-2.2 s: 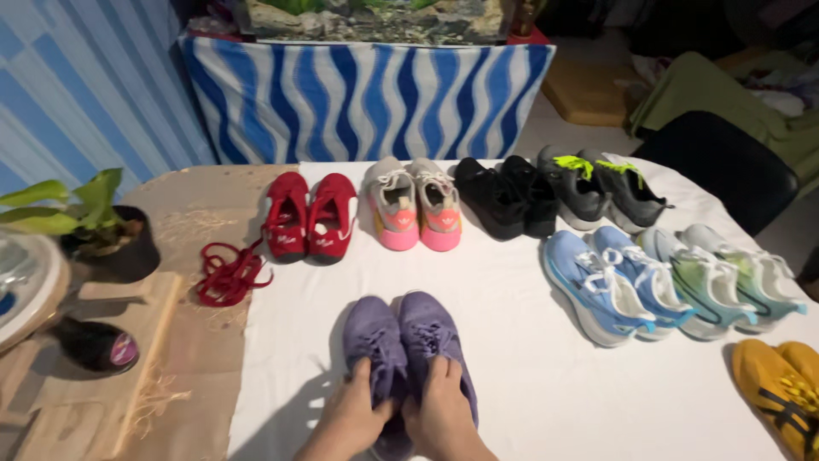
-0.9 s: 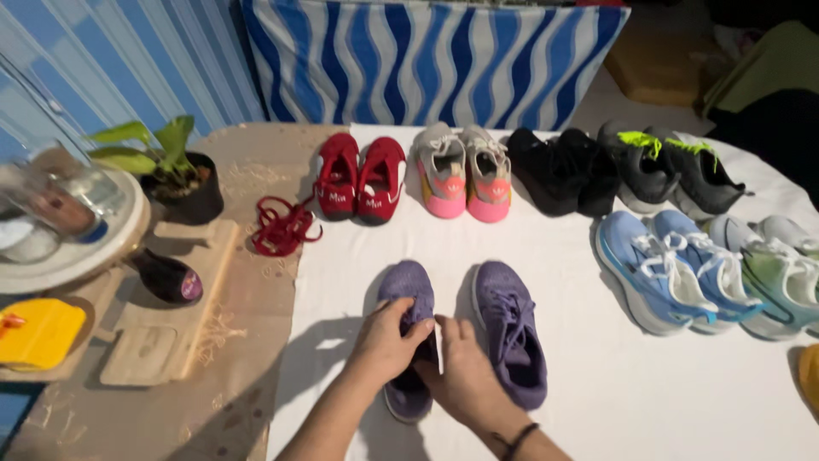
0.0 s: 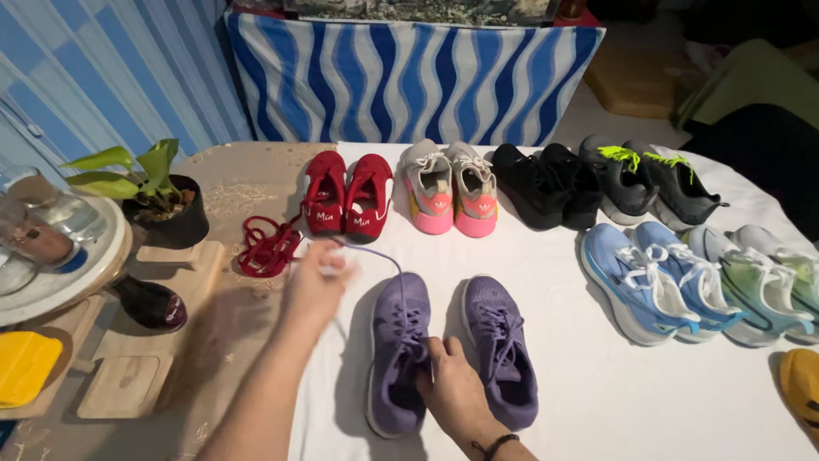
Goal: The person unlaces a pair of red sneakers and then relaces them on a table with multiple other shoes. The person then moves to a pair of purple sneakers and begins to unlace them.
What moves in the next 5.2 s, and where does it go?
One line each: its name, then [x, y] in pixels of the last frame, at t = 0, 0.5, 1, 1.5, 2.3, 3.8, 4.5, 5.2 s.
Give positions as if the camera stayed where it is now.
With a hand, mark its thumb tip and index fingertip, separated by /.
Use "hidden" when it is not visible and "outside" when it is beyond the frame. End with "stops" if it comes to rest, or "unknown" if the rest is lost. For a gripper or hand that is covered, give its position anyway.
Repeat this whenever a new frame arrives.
purple shoelace: [399, 288] [395, 331] [400, 332] [401, 332] [397, 337] [391, 323] [391, 343] [391, 331]
left hand: [356, 272]/[339, 250] [385, 364]/[381, 328] [372, 330]/[366, 338] [392, 345]/[390, 324] [374, 330]/[366, 332] [405, 352]/[415, 340] [356, 362]/[362, 345] [401, 363]/[405, 348]
right hand: [425, 374]/[427, 343] [412, 346]/[411, 342] [464, 310]/[495, 281] [415, 368]/[438, 345] [426, 371]/[434, 374] [419, 358]/[421, 362] [421, 355]/[422, 364] [415, 362]/[426, 359]

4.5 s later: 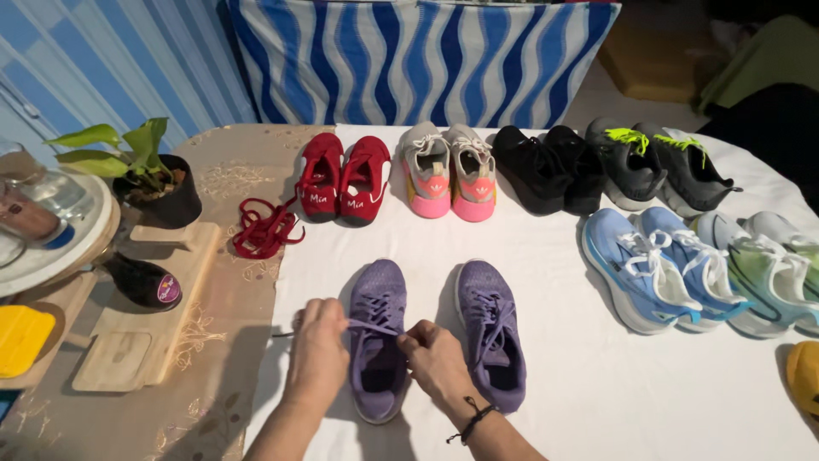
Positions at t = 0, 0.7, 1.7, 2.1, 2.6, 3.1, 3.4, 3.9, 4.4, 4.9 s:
left hand: [335, 340]/[341, 323] [379, 342]/[384, 328] [380, 341]/[381, 337] [384, 344]/[384, 335] [331, 300]/[336, 295] [361, 349]/[347, 340] [357, 342]/[348, 344] stops
right hand: [402, 336]/[403, 345] [396, 342]/[407, 340] [402, 335]/[402, 328] [399, 335]/[408, 328] [399, 344]/[404, 329] [371, 343]/[370, 333] [399, 321]/[399, 324] [369, 343]/[361, 334] [408, 333]/[408, 333] [388, 337]/[384, 315]

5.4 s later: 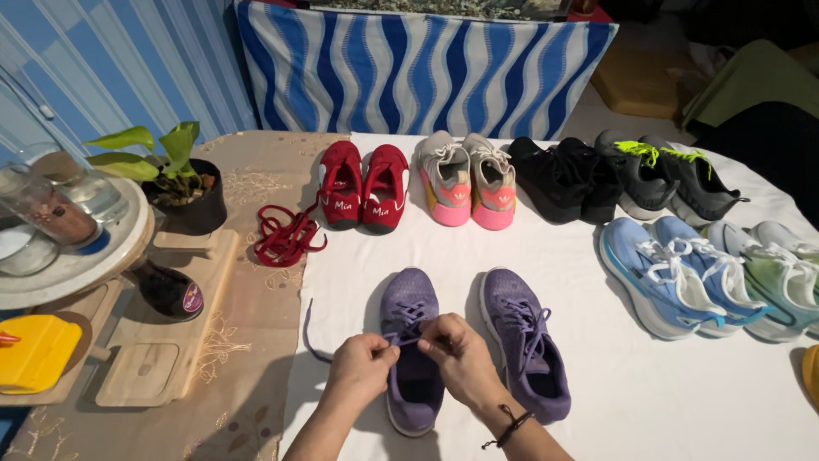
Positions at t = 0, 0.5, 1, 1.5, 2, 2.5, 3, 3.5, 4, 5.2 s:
purple shoelace: [409, 329] [417, 322] [415, 320] [412, 311] [404, 317] [412, 307] [393, 317] [407, 309] [407, 311] [413, 317]
left hand: [395, 348]/[391, 357] [390, 348]/[386, 346] [397, 335]/[389, 338] [431, 335]/[435, 331] [366, 307]/[361, 310] [427, 329]/[433, 326] [329, 306]/[329, 303] [432, 337]/[432, 327] [415, 347]/[428, 344] [398, 335]/[389, 340]
right hand: [419, 345]/[426, 344] [474, 322]/[486, 307] [442, 337]/[446, 330] [442, 338]/[447, 334] [444, 335]/[449, 332] [440, 335]/[445, 335] [444, 336]/[448, 337] [442, 336]/[445, 330] [444, 333]/[445, 328] [451, 312]/[456, 298]

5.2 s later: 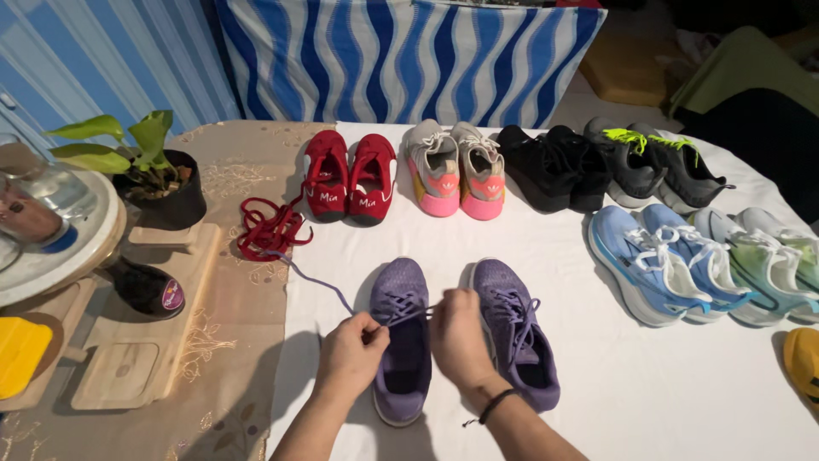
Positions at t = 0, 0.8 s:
right hand: [440, 305]/[445, 290] [412, 327]/[406, 326]

